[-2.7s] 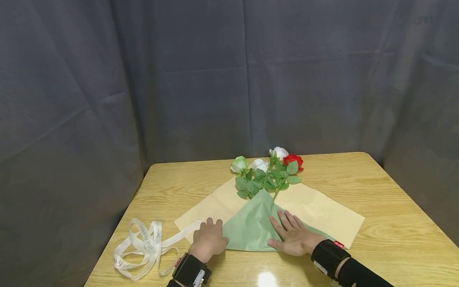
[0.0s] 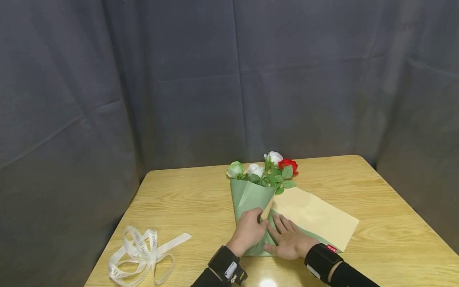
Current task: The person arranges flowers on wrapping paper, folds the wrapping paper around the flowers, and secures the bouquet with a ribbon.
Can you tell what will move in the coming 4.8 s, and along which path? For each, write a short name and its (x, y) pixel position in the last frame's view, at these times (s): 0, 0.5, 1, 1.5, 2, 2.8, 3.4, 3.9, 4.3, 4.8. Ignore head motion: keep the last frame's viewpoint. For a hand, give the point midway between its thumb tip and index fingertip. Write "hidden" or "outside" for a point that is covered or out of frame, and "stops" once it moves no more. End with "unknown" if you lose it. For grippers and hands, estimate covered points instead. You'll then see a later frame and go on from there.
left hand: (263, 218) (276, 224) (271, 231) (272, 234) (250, 223) (246, 229) (244, 224) (243, 221) (243, 219) (243, 214)
right hand: (264, 229) (266, 231) (277, 221) (278, 222) (273, 240) (270, 235) stops

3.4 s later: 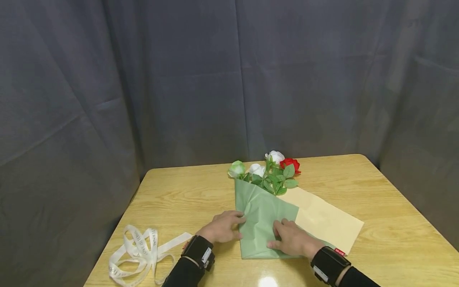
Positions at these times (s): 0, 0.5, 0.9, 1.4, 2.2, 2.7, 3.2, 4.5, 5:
left hand: (245, 224) (244, 221) (244, 219) (244, 214) (241, 206) (240, 201) (240, 198) (240, 192) (240, 191)

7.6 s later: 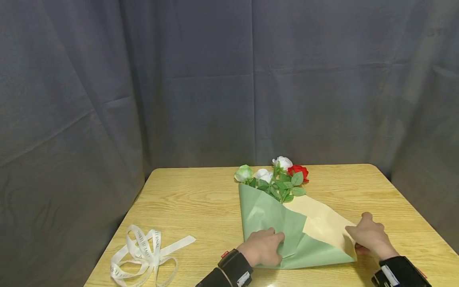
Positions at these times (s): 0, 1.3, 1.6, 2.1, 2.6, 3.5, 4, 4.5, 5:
green and cream wrapping paper: (285, 227) (279, 224) (276, 222) (270, 221) (264, 216) (256, 214) stops
left hand: (279, 244) (284, 250) (284, 249) (275, 246) (275, 243) (247, 217) (245, 218) (242, 222) (234, 210)

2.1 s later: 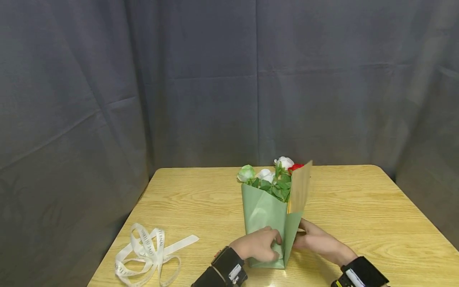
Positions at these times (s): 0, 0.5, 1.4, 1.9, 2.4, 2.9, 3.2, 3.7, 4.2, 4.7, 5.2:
green and cream wrapping paper: (273, 221) (267, 216) (259, 214) stops
left hand: (277, 246) (277, 244) (249, 217) (248, 218) (245, 221) (236, 209) (260, 226) (260, 230) (260, 230) (262, 229) (261, 232)
right hand: (284, 223) (275, 220) (264, 233) (265, 232) (265, 232) (264, 234) (264, 235) (264, 234) (269, 234) (271, 235) (274, 234)

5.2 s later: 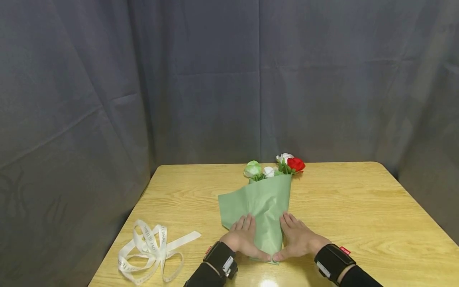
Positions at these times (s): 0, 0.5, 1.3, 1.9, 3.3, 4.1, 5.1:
left hand: (262, 229) (261, 231) (264, 230) (265, 231) (264, 237) stops
right hand: (275, 231) (275, 229) (277, 221) (280, 216) (282, 210) (282, 207) (282, 202)

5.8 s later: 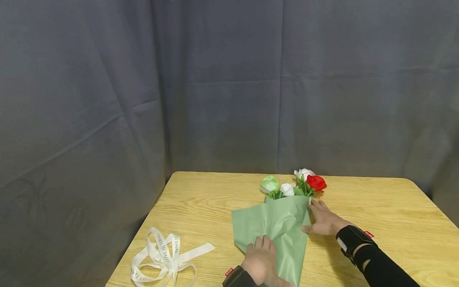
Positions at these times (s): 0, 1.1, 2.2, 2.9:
left hand: (279, 257) (274, 254) (281, 242) (282, 242)
right hand: (301, 213) (302, 206) (280, 224) (278, 228)

